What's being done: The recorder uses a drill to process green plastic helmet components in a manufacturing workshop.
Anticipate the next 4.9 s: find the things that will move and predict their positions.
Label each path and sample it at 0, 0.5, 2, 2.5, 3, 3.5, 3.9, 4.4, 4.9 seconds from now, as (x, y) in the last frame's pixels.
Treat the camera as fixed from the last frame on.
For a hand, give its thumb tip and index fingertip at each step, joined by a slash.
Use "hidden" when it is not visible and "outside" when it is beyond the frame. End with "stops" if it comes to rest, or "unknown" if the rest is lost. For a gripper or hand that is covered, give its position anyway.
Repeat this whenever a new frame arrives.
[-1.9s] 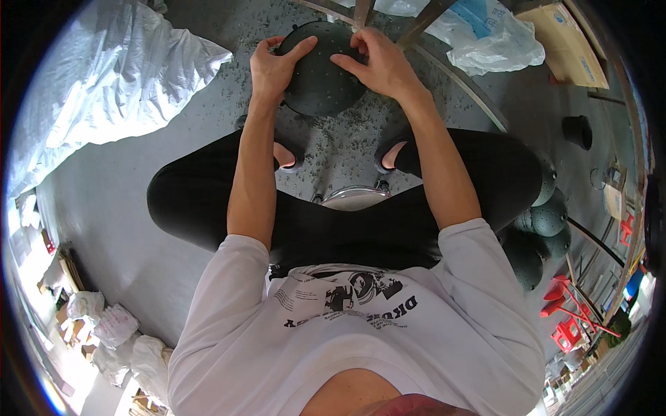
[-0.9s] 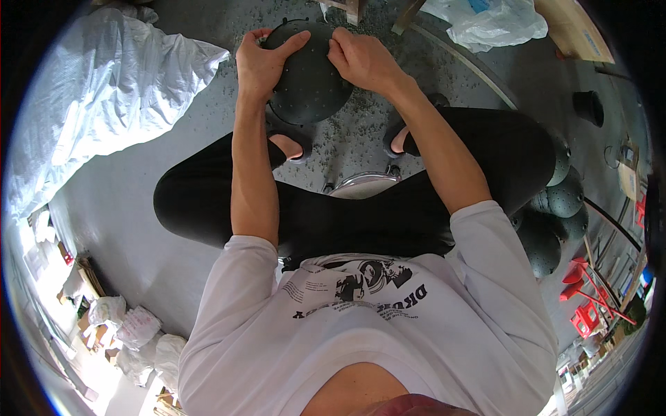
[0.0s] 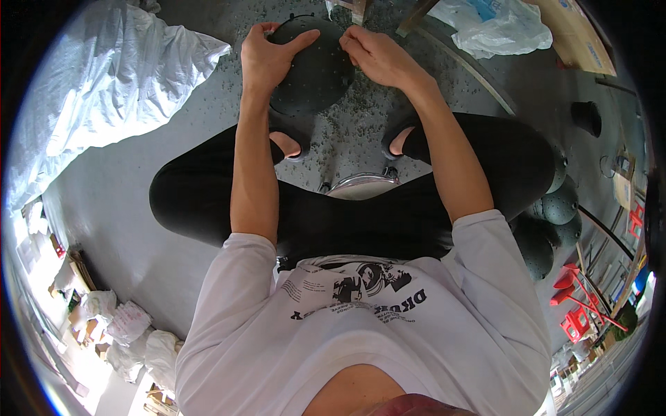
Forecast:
dark green perforated plastic dome shell: (309, 66) (308, 69) (323, 37) (329, 35) stops
left hand: (316, 36)/(276, 28) (318, 40)/(276, 29) (275, 14)/(261, 17) (302, 21)/(272, 13) (279, 20)/(267, 18) (284, 23)/(272, 17) (293, 29)/(274, 23) (301, 26)/(272, 20) (288, 24)/(271, 20)
right hand: (341, 41)/(347, 45) (337, 60)/(341, 51) (377, 16)/(360, 23) (375, 14)/(375, 17) (384, 12)/(376, 4) (371, 15)/outside (371, 12)/outside (367, 16)/outside (366, 12)/outside

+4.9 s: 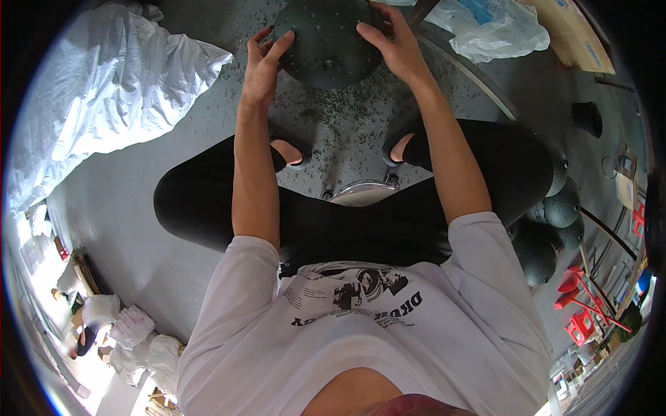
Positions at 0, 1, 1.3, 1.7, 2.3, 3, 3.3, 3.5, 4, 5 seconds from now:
left hand: (286, 35)/(270, 30) (288, 27)/(273, 16) (282, 22)/(271, 20) (280, 13)/(274, 18) (276, 10)/(278, 16) (272, 6)/(280, 13) (271, 6)/(281, 12) (270, 5)/(282, 11) (270, 5)/(282, 11) outside/(274, 7)
right hand: (361, 21)/(367, 4) (358, 8)/outside (357, 4)/outside outside outside outside outside stops

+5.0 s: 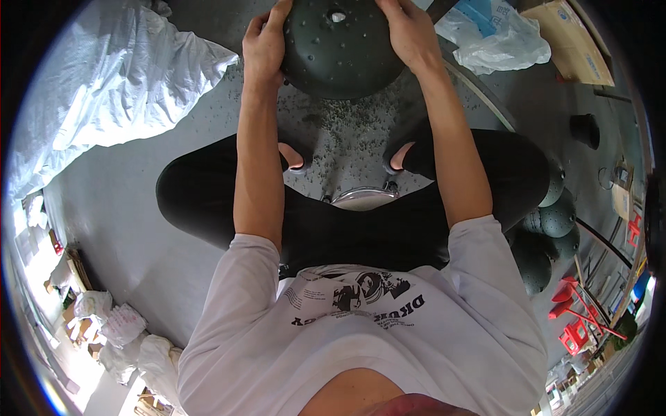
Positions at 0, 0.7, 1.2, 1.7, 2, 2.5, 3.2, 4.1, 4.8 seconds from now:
dark green perforated plastic dome shell: (340, 44) (347, 63) (352, 56) (358, 61) (354, 68) (332, 43) (334, 37) (343, 49) (345, 53)
left hand: (284, 2)/(287, 9) (315, 37)/(292, 45) (338, 45)/(309, 38) (342, 60)/(311, 41) (337, 72)/(310, 32) (313, 41)/(280, 31) (293, 32)/(275, 18) (303, 39)/(289, 24) (305, 36)/(284, 31)
right hand: outside/(383, 1) (378, 30)/(377, 18) (380, 32)/(381, 16) (392, 30)/(386, 20) (383, 28)/(375, 20) (376, 22)/(389, 12) (368, 28)/(377, 9) (368, 26)/(384, 25) (369, 23)/(381, 24)

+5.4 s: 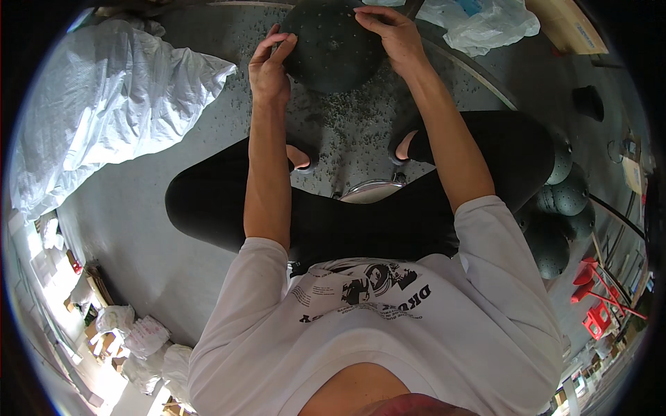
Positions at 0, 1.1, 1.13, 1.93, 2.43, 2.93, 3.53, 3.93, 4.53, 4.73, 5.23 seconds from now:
dark green perforated plastic dome shell: (332, 45) (327, 55) (326, 55) (387, 55) (602, 238) (516, 224) (511, 218) stops
left hand: (290, 40)/(283, 34) (312, 71)/(293, 24) (311, 71)/(292, 24) (355, 59)/(335, 25) (550, 225)/(572, 135) (517, 265)/(542, 243) (405, 167)/(415, 141) (319, 122)/(331, 107) (319, 106)/(332, 100) (326, 107)/(341, 102) (318, 109)/(338, 103)
right hand: (357, 15)/(352, 12) (367, 33)/(349, 9) (366, 35)/(348, 9) (372, 35)/(384, 7) (598, 231)/(627, 212) (515, 229)/(525, 238) (519, 214)/(524, 213) (512, 212)/(520, 210) (484, 185)/(477, 188) (479, 179)/(476, 181) (469, 168)/(470, 167)

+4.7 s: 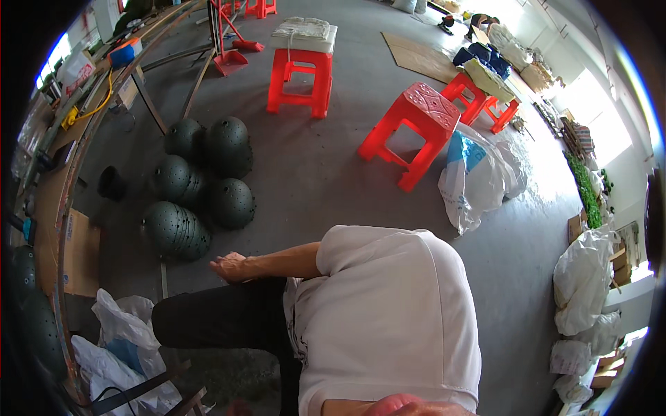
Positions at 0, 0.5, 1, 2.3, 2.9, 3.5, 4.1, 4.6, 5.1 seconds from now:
dark green perforated plastic dome shell: (40, 333) (40, 333) (40, 333) (152, 406) (222, 407) (220, 411) outside stops
left hand: (253, 399)/(245, 390) (255, 406)/(245, 395) (267, 409)/(251, 401) outside outside outside outside outside outside
right hand: (220, 276)/(223, 275) (221, 284)/(220, 281) (141, 286)/(147, 281) (142, 376)/(132, 368) (190, 412)/(179, 412) outside/(202, 411) outside stops

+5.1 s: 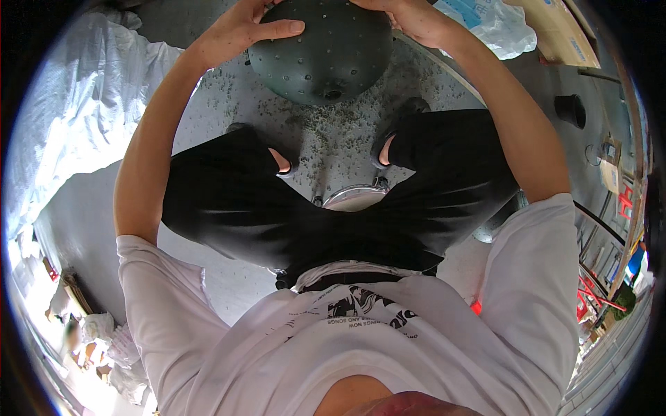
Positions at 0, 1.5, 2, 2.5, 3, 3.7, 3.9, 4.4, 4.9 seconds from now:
dark green perforated plastic dome shell: (321, 49) (319, 37) (336, 61) (323, 57) (315, 48) (315, 48) (317, 48) (321, 53) (320, 56)
left hand: (308, 23)/(302, 4) outside (301, 61)/(311, 27) (281, 62)/(292, 30) (296, 49)/(290, 11) (297, 49)/(295, 7) (307, 39)/outside (309, 36)/(299, 2) (307, 34)/(300, 4)
right hand: outside/(342, 13) outside (340, 30)/(359, 38) (369, 45)/(363, 36) (354, 30)/(346, 15) (330, 18)/(331, 20) (333, 10)/(332, 13) (335, 7)/(332, 13) (334, 4)/(335, 12)

